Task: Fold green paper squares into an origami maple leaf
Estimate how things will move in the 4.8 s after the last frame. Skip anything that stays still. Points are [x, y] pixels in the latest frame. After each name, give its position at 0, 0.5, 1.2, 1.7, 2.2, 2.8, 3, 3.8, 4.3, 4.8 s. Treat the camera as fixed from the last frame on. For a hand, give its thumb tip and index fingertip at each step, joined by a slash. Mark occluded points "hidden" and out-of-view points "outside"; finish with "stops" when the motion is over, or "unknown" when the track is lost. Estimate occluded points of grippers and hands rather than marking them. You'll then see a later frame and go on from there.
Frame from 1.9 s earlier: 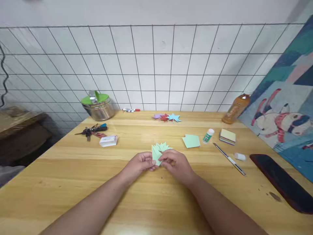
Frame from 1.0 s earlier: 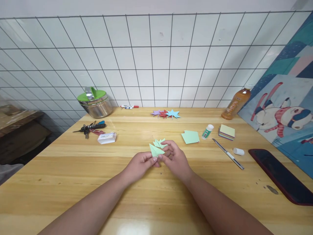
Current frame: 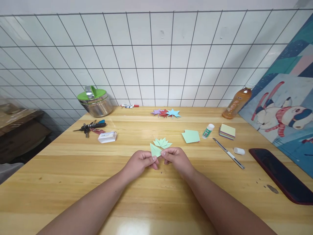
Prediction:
left hand: [158, 157]/[158, 165] [161, 162]/[160, 162] [158, 158]/[159, 166] [160, 160]/[159, 164] [158, 157]/[158, 165] [158, 155]/[156, 159] [156, 155]/[155, 158] [156, 154]/[155, 158] [154, 150]/[155, 156] [154, 150]/[154, 155]
right hand: [161, 151]/[160, 157] [163, 148]/[163, 153] [159, 156]/[159, 157] [159, 156]/[161, 157] [159, 156]/[161, 159] [159, 157]/[162, 159] [160, 155]/[161, 157] [159, 158]/[162, 161] stops

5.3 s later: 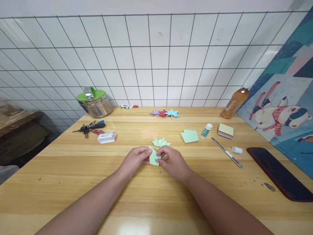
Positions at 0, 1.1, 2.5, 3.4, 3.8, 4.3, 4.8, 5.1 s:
left hand: [154, 150]/[155, 154] [154, 151]/[156, 156] [156, 159]/[156, 152] [157, 162]/[158, 152] [155, 156]/[156, 157] [152, 151]/[158, 151] [155, 155]/[154, 163] [154, 154]/[153, 162]
right hand: [159, 160]/[157, 157] [163, 151]/[163, 152] [161, 158]/[159, 158] [160, 155]/[159, 157] [158, 159]/[159, 160] [160, 155]/[163, 159] [159, 156]/[161, 160] [161, 151]/[160, 159]

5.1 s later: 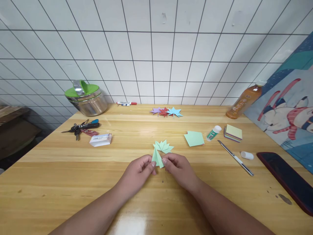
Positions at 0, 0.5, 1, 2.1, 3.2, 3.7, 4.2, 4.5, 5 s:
folded green paper piece: [157, 159] [158, 160] [158, 164] [161, 170] [158, 158] stops
left hand: [156, 162]/[155, 171] [158, 164]/[156, 172] [159, 169]/[158, 177] [160, 173]/[157, 179] [158, 163]/[157, 169] [159, 167]/[160, 168] [162, 170]/[164, 172] [161, 170]/[163, 172] [159, 169]/[161, 169]
right hand: [164, 159]/[162, 167] [162, 162]/[164, 169] [160, 165]/[161, 166] [165, 159]/[169, 164] [160, 168]/[157, 169] [162, 163]/[164, 165] [163, 165]/[167, 167] [161, 166]/[165, 167] [157, 167]/[161, 164]

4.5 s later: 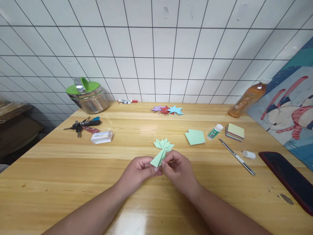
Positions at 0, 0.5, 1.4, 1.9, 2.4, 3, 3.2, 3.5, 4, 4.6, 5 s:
folded green paper piece: [158, 159] [158, 157] [157, 156] [162, 163] [161, 162] [161, 167] [161, 166] [161, 167] stops
left hand: [161, 168]/[163, 170] [159, 166]/[161, 167] [159, 165]/[159, 165] [158, 164]/[154, 169] [161, 166]/[160, 171] [161, 165]/[161, 176] [160, 163]/[160, 172] [159, 163]/[159, 172] [159, 165]/[158, 171] [159, 161]/[160, 167] [159, 161]/[159, 168]
right hand: [161, 163]/[165, 165] [157, 165]/[161, 162] [160, 160]/[161, 161] [170, 158]/[164, 151] [161, 160]/[163, 162] [162, 163]/[160, 163] [162, 162]/[161, 162] [163, 163]/[158, 163] [163, 163]/[160, 162] [164, 162]/[160, 162] [164, 163]/[158, 165]

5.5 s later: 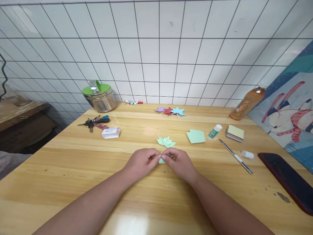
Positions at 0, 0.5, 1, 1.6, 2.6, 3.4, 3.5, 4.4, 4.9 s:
left hand: [159, 156]/[158, 162] [159, 156]/[158, 162] [159, 157]/[159, 162] [159, 156]/[158, 161] [159, 157]/[159, 162] [162, 156]/[163, 162] [164, 155]/[163, 163] [162, 159]/[161, 165] [163, 162]/[160, 169]
right hand: [163, 156]/[161, 158] [164, 154]/[163, 160] [163, 155]/[162, 159] [165, 153]/[164, 157] [164, 155]/[163, 155] [165, 151]/[166, 154] [165, 150]/[166, 153] [164, 158]/[163, 158] [163, 155]/[165, 158]

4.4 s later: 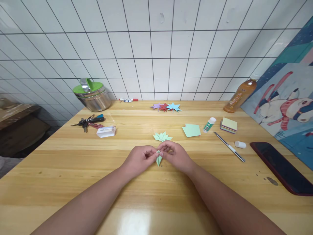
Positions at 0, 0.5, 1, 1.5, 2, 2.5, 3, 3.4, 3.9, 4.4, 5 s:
folded green paper piece: [159, 158] [160, 159] [158, 149] [158, 151] [160, 149] [158, 146] [157, 151] stops
left hand: [159, 154]/[158, 159] [159, 156]/[157, 164] [159, 151]/[158, 156] [159, 152]/[157, 160] [161, 154]/[159, 161] [159, 152]/[157, 158] [158, 149]/[159, 152] [159, 149]/[159, 149] [157, 147]/[155, 149] stops
right hand: [160, 153]/[159, 153] [159, 150]/[161, 152] [160, 147]/[162, 150] [158, 148]/[158, 149] [161, 145]/[162, 149] [158, 151]/[159, 141] [159, 152]/[155, 144] [163, 148]/[158, 144] [164, 149]/[155, 144] [162, 149]/[161, 143] [165, 151]/[157, 146]

